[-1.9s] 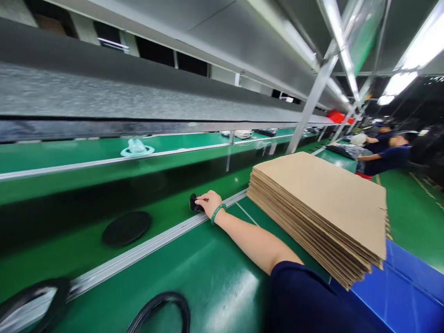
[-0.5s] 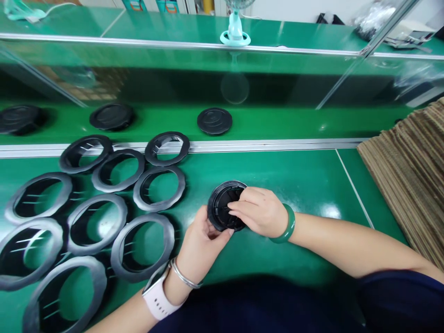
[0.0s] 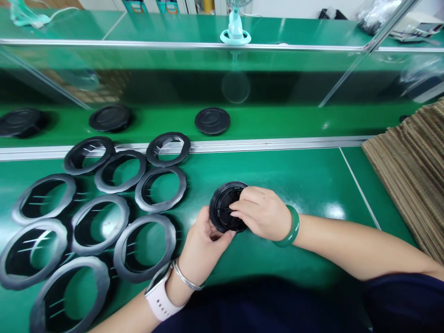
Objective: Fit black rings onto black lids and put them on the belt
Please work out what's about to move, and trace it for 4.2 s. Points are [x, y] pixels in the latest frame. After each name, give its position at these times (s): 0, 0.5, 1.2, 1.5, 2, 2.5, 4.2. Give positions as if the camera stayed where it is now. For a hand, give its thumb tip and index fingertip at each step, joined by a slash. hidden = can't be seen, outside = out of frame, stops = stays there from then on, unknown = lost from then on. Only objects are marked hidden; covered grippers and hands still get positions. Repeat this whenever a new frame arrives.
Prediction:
black round lid: [230, 207] [230, 209] [226, 210] [227, 212] [238, 210] [280, 132] [262, 122]
black plastic ring: [230, 207] [230, 209] [226, 210] [227, 212] [238, 210] [280, 132] [262, 122]
black plastic ring: [169, 150] [169, 150] [169, 150] [169, 150] [169, 150] [169, 150] [251, 180]
left hand: [236, 229]/[223, 213] [235, 229]/[223, 212] [233, 226]/[218, 205] [228, 219]/[219, 205] [226, 220]/[223, 213] [236, 229]/[227, 205] unknown
right hand: [235, 211]/[233, 211] [234, 211]/[225, 199] [234, 196]/[236, 191] [233, 199]/[241, 196] [231, 220]/[232, 201] [269, 142]/[276, 130] [242, 194]/[244, 178]

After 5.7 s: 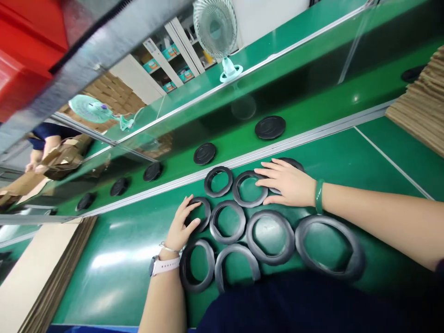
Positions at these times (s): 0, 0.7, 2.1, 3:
black plastic ring: [196, 215] [211, 207] [189, 221] [189, 221]
black plastic ring: [219, 181] [219, 181] [216, 197] [218, 191]
black plastic ring: [286, 177] [294, 167] [292, 169] [288, 167]
black plastic ring: [250, 189] [256, 177] [257, 182] [256, 178]
left hand: [200, 217]/[200, 204] [229, 211]/[228, 194] [234, 216]/[232, 196] [232, 217]/[230, 195]
right hand: [263, 202]/[256, 185] [263, 187]/[266, 180] [268, 187]/[268, 180] [263, 182]/[263, 181]

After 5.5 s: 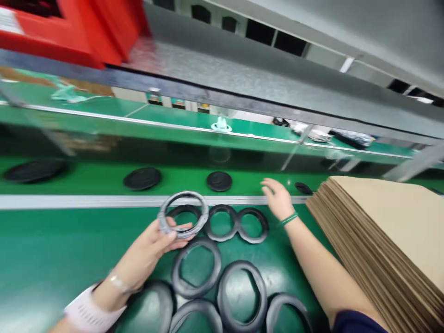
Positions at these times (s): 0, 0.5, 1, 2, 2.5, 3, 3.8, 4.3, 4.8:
black round lid: [303, 189] [295, 188] [290, 188] [209, 214] [191, 230] [195, 231] stops
black plastic ring: [183, 215] [184, 223] [188, 234] [189, 231] [191, 230] [192, 233] stops
left hand: [178, 230]/[172, 227] [183, 244]/[176, 238] [181, 260]/[177, 245] [189, 255]/[180, 240] [190, 256]/[181, 239] [192, 258]/[184, 240] [191, 262]/[182, 242] [191, 262]/[182, 238] [189, 265]/[175, 238]
right hand: [264, 189]/[262, 185] [290, 188]/[290, 183] [289, 186]/[291, 187] [220, 206]/[220, 206] [198, 239]/[192, 235] [196, 237]/[196, 239] [196, 240]/[195, 241] [194, 241]/[190, 226] [202, 223]/[201, 214]

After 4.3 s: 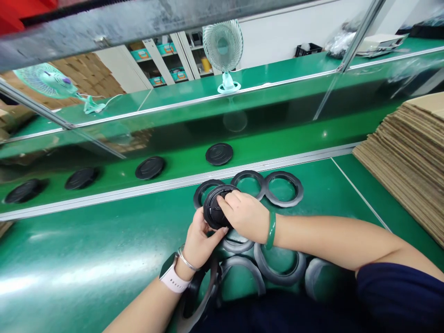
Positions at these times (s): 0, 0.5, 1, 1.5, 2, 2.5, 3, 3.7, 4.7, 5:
black round lid: [221, 207] [220, 207] [222, 219] [223, 219] [223, 218] [221, 216] [220, 216] [222, 220] [221, 213] [221, 215]
black plastic ring: [221, 207] [220, 207] [222, 219] [223, 219] [223, 218] [221, 216] [220, 216] [222, 220] [221, 213] [221, 215]
left hand: [227, 227]/[215, 208] [225, 231]/[208, 210] [217, 225]/[208, 208] [219, 225]/[209, 208] [216, 224]/[209, 211] [214, 220]/[208, 210] stops
right hand: [225, 211]/[217, 198] [227, 194]/[224, 186] [222, 205]/[227, 203] [224, 206]/[228, 202] [224, 208]/[227, 201] [222, 206]/[225, 199] [225, 210]/[223, 196] [234, 223]/[223, 201] [221, 201]/[222, 194] [221, 204]/[227, 198]

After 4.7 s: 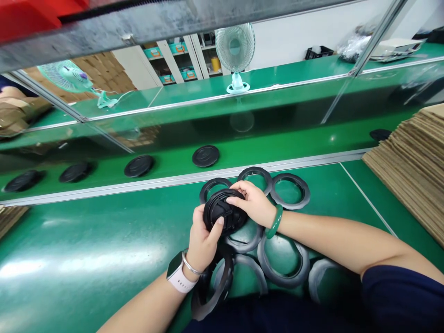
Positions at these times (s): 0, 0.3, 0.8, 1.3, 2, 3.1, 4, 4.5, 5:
black round lid: [225, 212] [226, 214] [225, 214] [225, 212] [228, 212] [261, 150] [238, 152] stops
black plastic ring: [225, 212] [226, 214] [225, 214] [225, 212] [228, 212] [261, 150] [238, 152] stops
black round lid: [380, 135] [380, 135] [380, 135] [380, 135] [380, 135] [380, 135] [366, 132] [363, 132] [332, 137]
left hand: [219, 217]/[212, 207] [220, 218]/[212, 208] [220, 217]/[213, 207] [219, 216]/[213, 206] [211, 215]/[208, 203] [201, 196]/[209, 194] unknown
right hand: [227, 200]/[228, 192] [227, 202]/[233, 196] [228, 202]/[235, 197] [228, 207]/[232, 196] [229, 214]/[234, 198] [267, 159]/[265, 146] unknown

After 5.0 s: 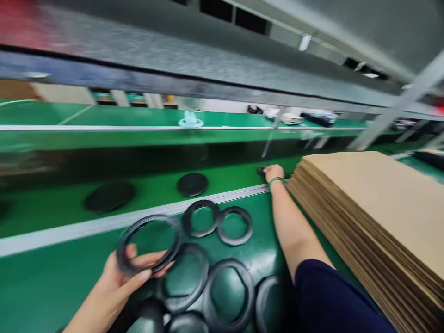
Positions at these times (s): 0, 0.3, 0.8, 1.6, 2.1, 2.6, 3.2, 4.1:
black round lid: [263, 173] [155, 189] [129, 260] [144, 255] [152, 252] [155, 251] [154, 253] [134, 274]
black plastic ring: [150, 246] [154, 249] [161, 249] [159, 251] [159, 250] [159, 251] [158, 253] [159, 264]
left hand: [155, 260]/[147, 246] [153, 272]/[142, 257] [152, 275]/[155, 253] [163, 277]/[149, 261] [163, 276]/[149, 264] [163, 277]/[148, 265] [163, 280]/[146, 265] [152, 275]/[144, 257]
right hand: [263, 168]/[265, 170] [216, 169]/[216, 168] [161, 253]/[156, 253] [160, 259]/[159, 255] [161, 256]/[164, 255] [162, 256]/[152, 245] [159, 258]/[151, 246] [161, 246]/[166, 240]

